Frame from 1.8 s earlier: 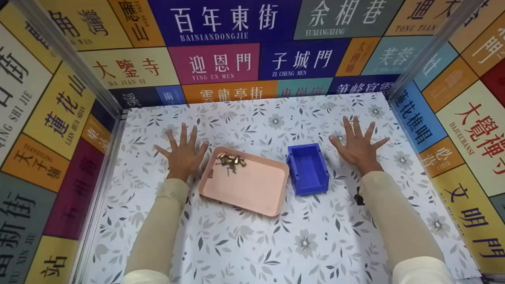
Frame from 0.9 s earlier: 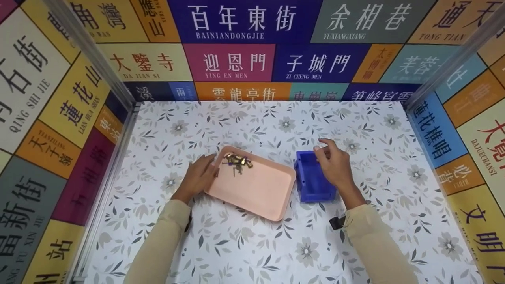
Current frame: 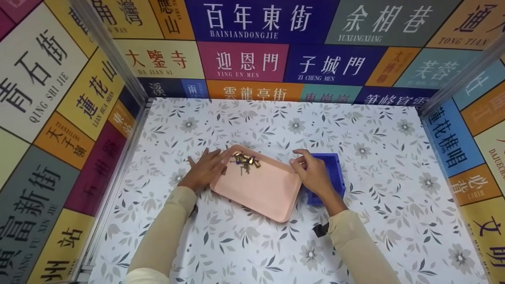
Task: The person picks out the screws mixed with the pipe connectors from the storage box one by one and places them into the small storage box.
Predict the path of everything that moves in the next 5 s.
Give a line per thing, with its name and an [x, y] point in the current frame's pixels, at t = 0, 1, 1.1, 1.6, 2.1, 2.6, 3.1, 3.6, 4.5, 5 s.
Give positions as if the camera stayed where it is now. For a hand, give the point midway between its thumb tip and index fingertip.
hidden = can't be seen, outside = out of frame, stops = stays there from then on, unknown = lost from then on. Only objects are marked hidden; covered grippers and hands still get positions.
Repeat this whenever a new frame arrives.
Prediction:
right hand: [295, 152] [267, 159] [264, 159] [249, 160] [242, 158] [237, 160] [234, 162] [231, 165] stops

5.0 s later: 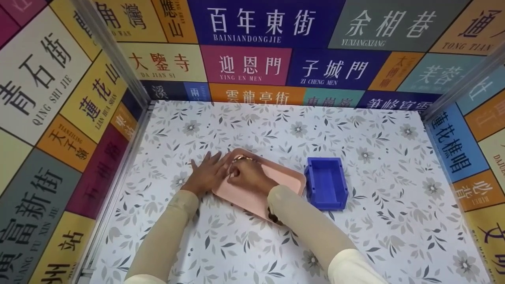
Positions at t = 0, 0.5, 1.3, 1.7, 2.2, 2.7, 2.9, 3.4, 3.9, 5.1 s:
small dark screw: hidden [235, 173] [243, 167] [253, 164] [275, 162] [304, 161] [314, 160] [326, 162] [328, 163] hidden
right hand: [234, 172] [238, 169] [248, 160] [258, 157] [281, 156] [310, 154] [321, 154] [333, 156] stops

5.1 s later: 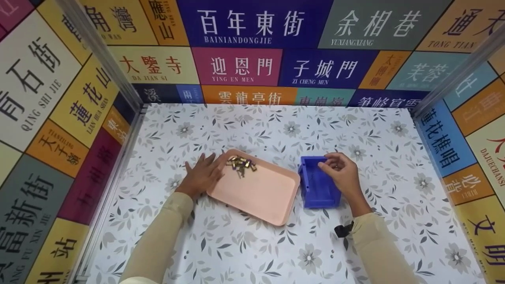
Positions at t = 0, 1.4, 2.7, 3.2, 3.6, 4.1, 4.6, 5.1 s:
right hand: [327, 157] [302, 159] [254, 165] [243, 165] [237, 166] [231, 167] [228, 172] [228, 174]

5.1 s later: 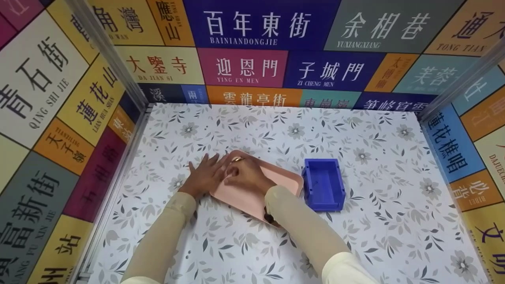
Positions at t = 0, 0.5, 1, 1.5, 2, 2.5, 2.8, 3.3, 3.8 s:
small dark screw: hidden hidden hidden hidden [235, 168] [238, 166] [243, 163] [260, 158] [276, 159]
right hand: [231, 175] [231, 173] [232, 175] [234, 174] [239, 169] [244, 165] [250, 161] [266, 156] [281, 156]

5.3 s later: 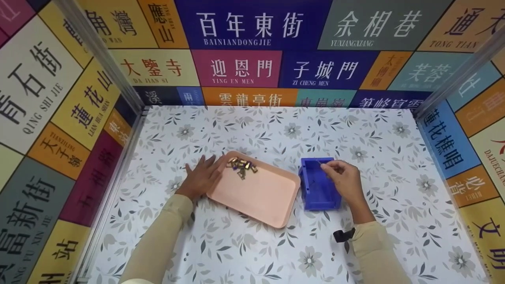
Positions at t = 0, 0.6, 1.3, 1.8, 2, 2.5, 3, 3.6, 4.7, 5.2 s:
right hand: [328, 162] [328, 163] [328, 163] [321, 163] [311, 162] [278, 153] [259, 152] [249, 161] [248, 175] [247, 173]

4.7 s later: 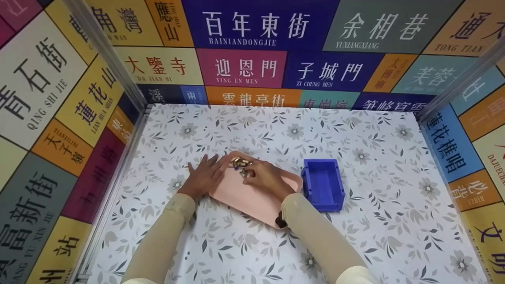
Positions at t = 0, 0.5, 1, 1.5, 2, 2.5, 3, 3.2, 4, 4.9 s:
small dark screw: hidden hidden hidden [242, 171] [242, 168] [244, 164] [252, 161] [255, 160] [280, 153] [316, 151]
right hand: [251, 175] [249, 173] [247, 169] [249, 167] [250, 165] [252, 163] [258, 160] [262, 160] [287, 153] [318, 152]

